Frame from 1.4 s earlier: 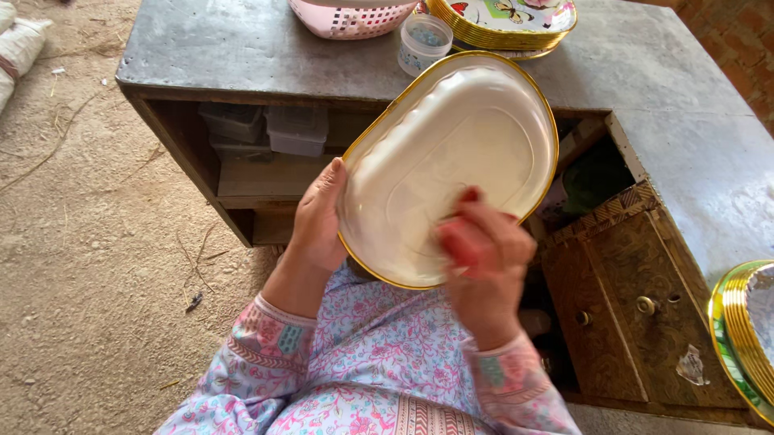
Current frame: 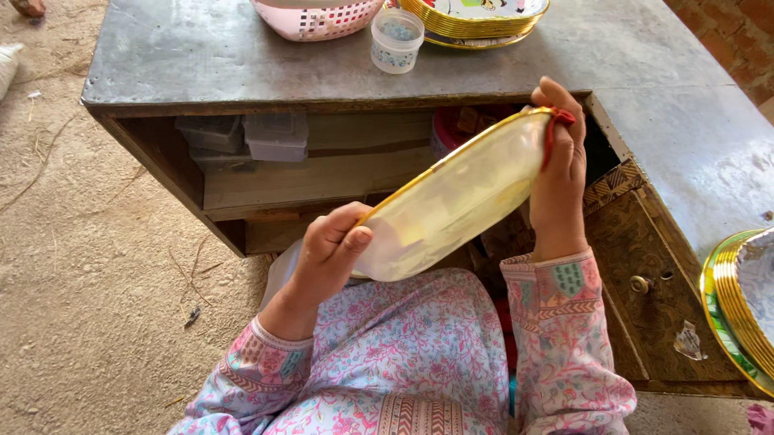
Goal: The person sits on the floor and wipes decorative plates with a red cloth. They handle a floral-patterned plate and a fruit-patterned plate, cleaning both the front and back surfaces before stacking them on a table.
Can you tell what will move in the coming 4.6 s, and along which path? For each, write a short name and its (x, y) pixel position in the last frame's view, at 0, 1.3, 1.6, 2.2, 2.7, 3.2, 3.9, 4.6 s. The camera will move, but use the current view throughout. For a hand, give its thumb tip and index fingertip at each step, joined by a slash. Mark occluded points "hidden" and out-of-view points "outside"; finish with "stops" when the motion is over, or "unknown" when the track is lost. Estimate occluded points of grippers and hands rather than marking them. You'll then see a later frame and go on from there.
gold-rimmed fruit-patterned plate: (453, 196) (404, 164) (410, 167) (392, 158) (412, 164) (412, 172) (448, 214) (436, 171)
red cloth: (554, 130) (482, 197) (401, 221) (462, 182) (377, 216) (516, 166) (571, 195) (369, 228)
left hand: (370, 232)/(382, 226) (292, 179)/(326, 160) (307, 178)/(345, 156) (268, 171)/(316, 140) (297, 183)/(347, 163) (286, 181)/(334, 163) (352, 201)/(386, 200) (337, 193)/(363, 180)
right hand: (557, 126)/(542, 85) (487, 194)/(505, 149) (364, 246)/(365, 198) (460, 188)/(480, 140) (352, 243)/(336, 202) (525, 160)/(538, 131) (587, 178)/(554, 198) (351, 274)/(355, 215)

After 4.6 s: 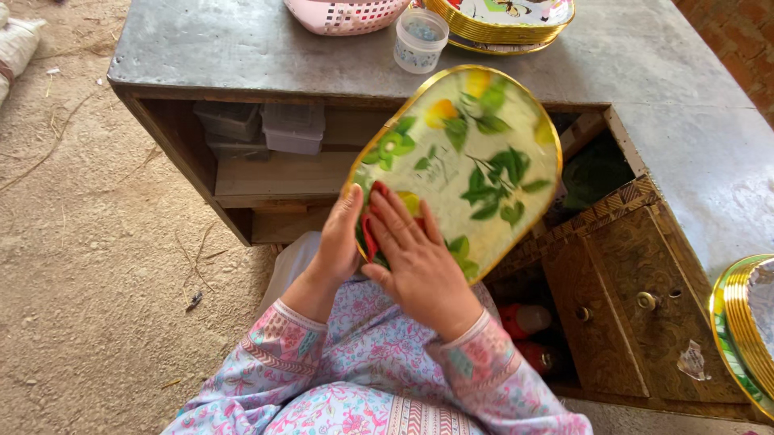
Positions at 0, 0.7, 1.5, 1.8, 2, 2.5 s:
gold-rimmed fruit-patterned plate: (453, 172) (447, 165) (441, 142) (514, 141) (600, 151) outside
red cloth: (385, 225) (449, 202) (524, 223) (547, 256) (586, 289) outside
left hand: (353, 188)/(380, 177) (357, 185)/(372, 162) (338, 164)/(361, 148) (408, 158)/(423, 136) (491, 152)/(499, 127) (707, 231)/(712, 203)
right hand: (364, 269)/(372, 211) (432, 223)/(459, 179) (516, 207)/(528, 218) (564, 250)/(529, 248) (622, 276)/(604, 251) outside

